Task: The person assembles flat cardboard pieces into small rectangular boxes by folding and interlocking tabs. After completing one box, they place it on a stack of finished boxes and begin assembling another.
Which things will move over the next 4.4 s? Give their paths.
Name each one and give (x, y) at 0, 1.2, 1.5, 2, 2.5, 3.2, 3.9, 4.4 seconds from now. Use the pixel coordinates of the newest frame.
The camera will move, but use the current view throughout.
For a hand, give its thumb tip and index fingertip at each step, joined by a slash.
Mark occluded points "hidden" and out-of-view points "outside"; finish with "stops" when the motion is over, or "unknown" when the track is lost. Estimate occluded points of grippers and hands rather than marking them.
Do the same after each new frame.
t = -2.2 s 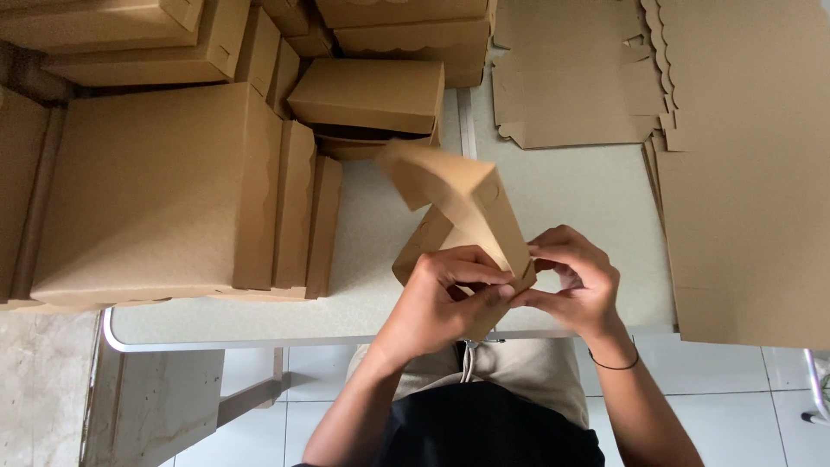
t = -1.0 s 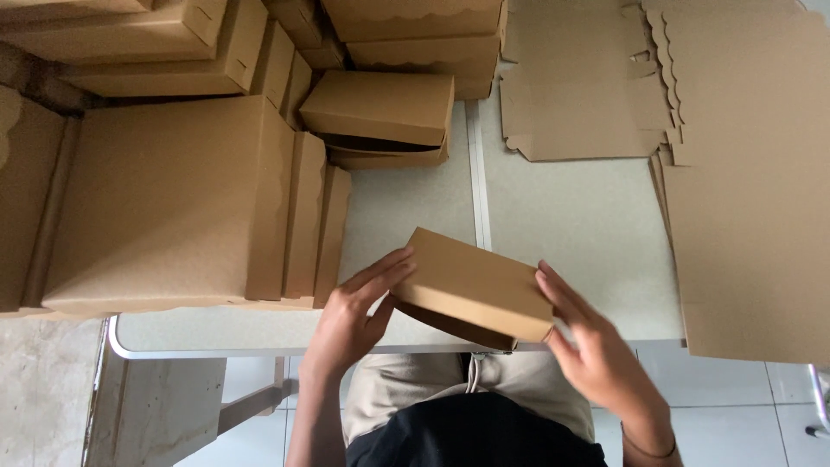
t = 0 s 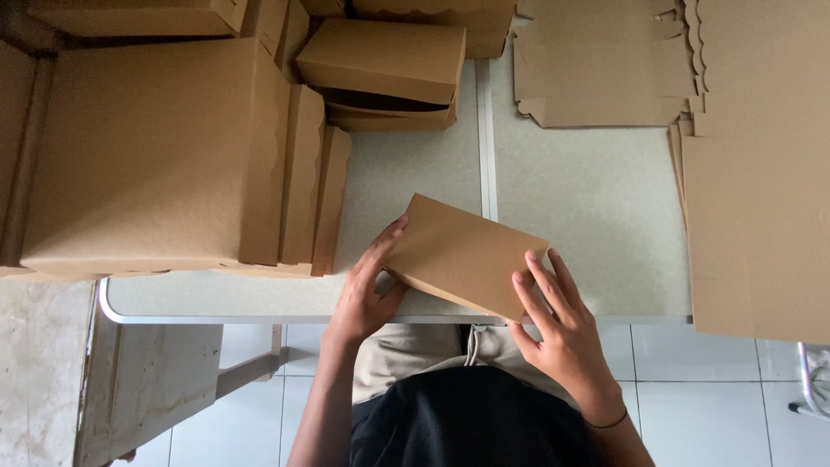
small brown cardboard box: (467, 257) (497, 242) (503, 241) (505, 244) (504, 242) (501, 259) (503, 266) (496, 254)
left hand: (399, 280)/(401, 233) (481, 301)/(492, 289) (460, 296)/(465, 283) (450, 272)/(414, 225) (445, 275)/(410, 223) (481, 320)/(409, 262) (480, 320)/(422, 263) (424, 265)/(411, 214)
right hand: (514, 311)/(515, 274) (501, 303)/(522, 258) (478, 312)/(508, 262) (457, 288)/(438, 268) (547, 271)/(588, 225) (591, 267)/(576, 245) (591, 275)/(600, 233) (572, 261)/(600, 200)

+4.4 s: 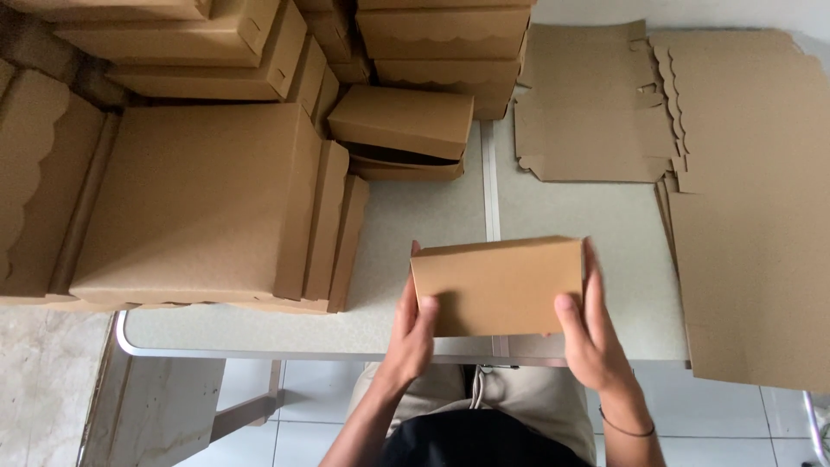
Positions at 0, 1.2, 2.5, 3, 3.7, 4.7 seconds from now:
small brown cardboard box: (497, 287) (456, 228) (446, 234) stops
small brown cardboard box: (402, 125) (402, 125) (477, 169) (477, 164) (474, 156) (467, 157)
left hand: (430, 295)/(418, 250) (446, 254)/(421, 222) (506, 235)/(465, 195) (507, 214)/(468, 186) (481, 203)/(476, 194) (477, 200)/(475, 190)
right hand: (565, 295)/(588, 241) (458, 190)/(468, 108) (516, 208)/(532, 169) (519, 202)/(533, 171) (513, 200)/(528, 167) (513, 202)/(526, 169)

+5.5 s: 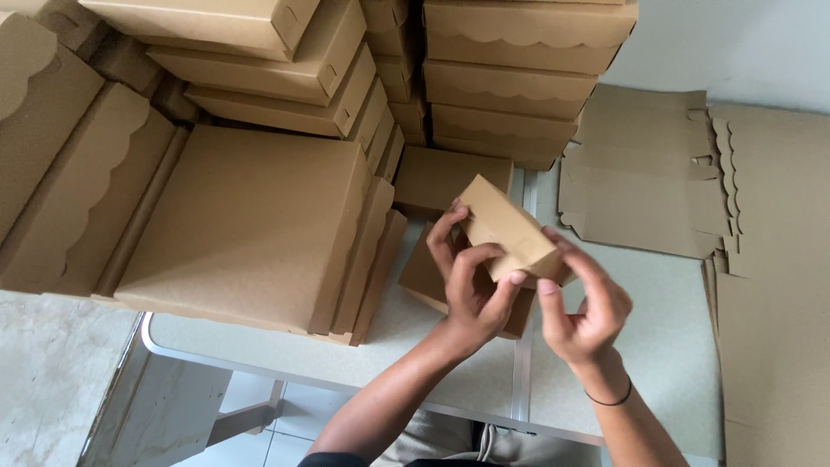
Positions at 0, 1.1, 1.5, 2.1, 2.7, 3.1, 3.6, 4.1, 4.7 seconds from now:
small brown cardboard box: (464, 285) (464, 285) (464, 285) (464, 285) (464, 285) (464, 285) (485, 302) (496, 295) (524, 294)
small brown cardboard box: (508, 233) (496, 233) (490, 231) (527, 231) (546, 222) (547, 222) (494, 187) (466, 190) (466, 190)
left hand: (522, 270)/(500, 257) (449, 218)/(468, 217) (506, 243)/(464, 216) (474, 253)/(439, 176) (513, 244)/(454, 189) (514, 253)/(458, 190) (557, 290)/(562, 287) (546, 266)/(552, 266) (534, 273)/(528, 246)
right hand: (545, 278)/(559, 247) (497, 301)/(525, 248) (508, 286)/(521, 250) (558, 286)/(609, 216) (535, 290)/(636, 201) (546, 287)/(617, 198) (509, 229)/(549, 149) (531, 193)/(573, 155) (511, 336)/(530, 275)

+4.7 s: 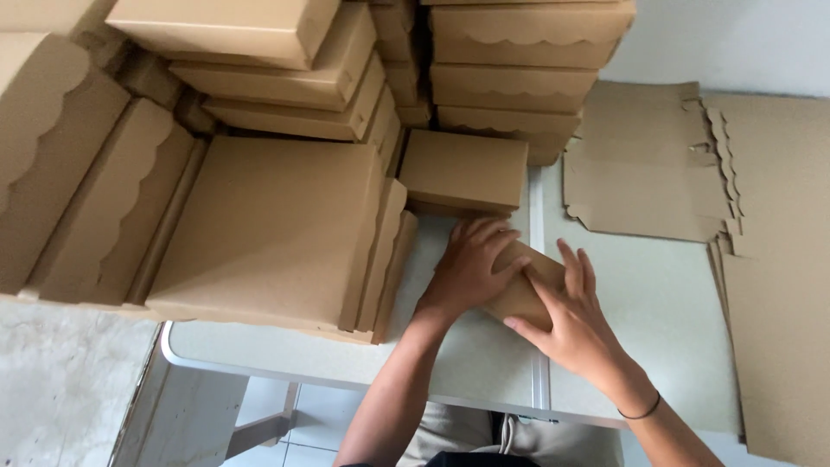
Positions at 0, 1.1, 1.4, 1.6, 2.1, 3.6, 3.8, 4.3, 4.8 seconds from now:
small brown cardboard box: (519, 283) (458, 141) (461, 135) stops
die-cut cardboard box blank: (643, 161) (643, 161) (643, 161) (643, 161) (643, 161) (644, 164) (657, 127) (653, 173) (582, 221)
left hand: (527, 260)/(520, 236) (469, 207)/(471, 203) (471, 210)/(470, 211) (490, 218)/(492, 229) (506, 226)/(507, 230) (512, 227)/(515, 233) (513, 227)/(515, 233) (546, 257)/(547, 232) (503, 217)/(494, 218)
right hand: (509, 324)/(524, 264) (486, 180)/(479, 132) (514, 204)/(539, 134) (593, 236)/(602, 186) (629, 231)/(635, 210) (658, 190)/(658, 187) (699, 157)/(700, 158) (624, 256)/(625, 257) (540, 318)/(543, 269)

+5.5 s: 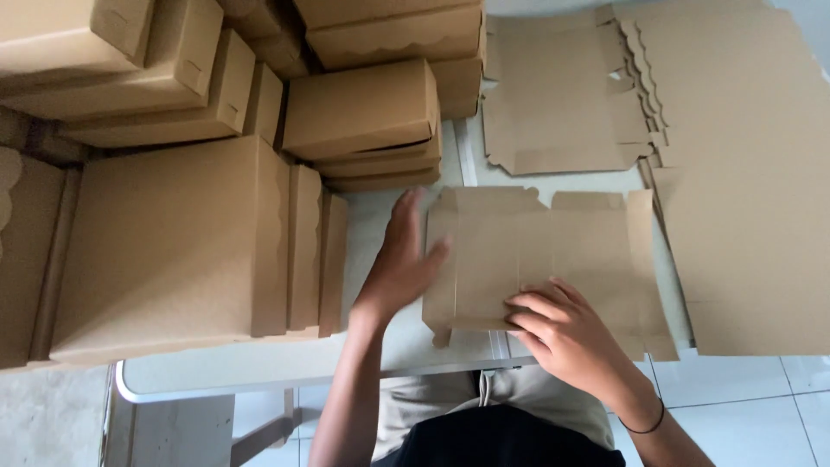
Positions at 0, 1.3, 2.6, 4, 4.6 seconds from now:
die-cut cardboard box blank: (545, 266) (525, 255) (543, 217) (524, 229) (520, 234)
left hand: (443, 240)/(421, 193) (431, 309)/(434, 308) (509, 318)/(512, 312) (504, 302)/(505, 301) (509, 317)/(510, 318)
right hand: (512, 329)/(510, 323) (474, 351)/(468, 295) (515, 323)/(516, 303) (522, 335)/(524, 339) (511, 336)/(520, 340)

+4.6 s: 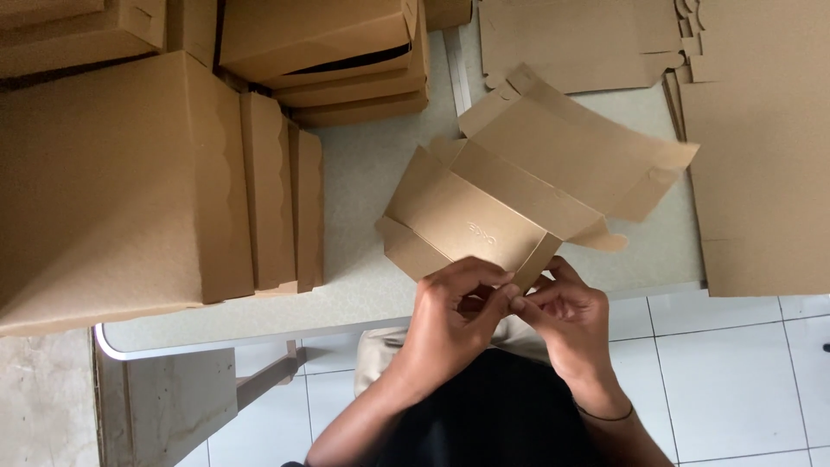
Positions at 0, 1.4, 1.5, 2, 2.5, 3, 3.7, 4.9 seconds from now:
die-cut cardboard box blank: (525, 188) (480, 192) (482, 194) (471, 200) (479, 213) (472, 221) (430, 227) (424, 228)
left hand: (511, 289)/(512, 289) (483, 264)/(498, 277) (484, 267)/(497, 273) (483, 279)/(503, 266) (506, 303)/(529, 293) (516, 306)/(522, 266) (516, 280)/(518, 275) (508, 278)/(513, 277)
right hand: (512, 303)/(522, 308) (523, 268)/(519, 254) (526, 273)/(518, 254) (518, 276)/(521, 260) (560, 276)/(581, 219) (545, 254)/(556, 233) (535, 279)/(529, 271) (532, 275)/(534, 268)

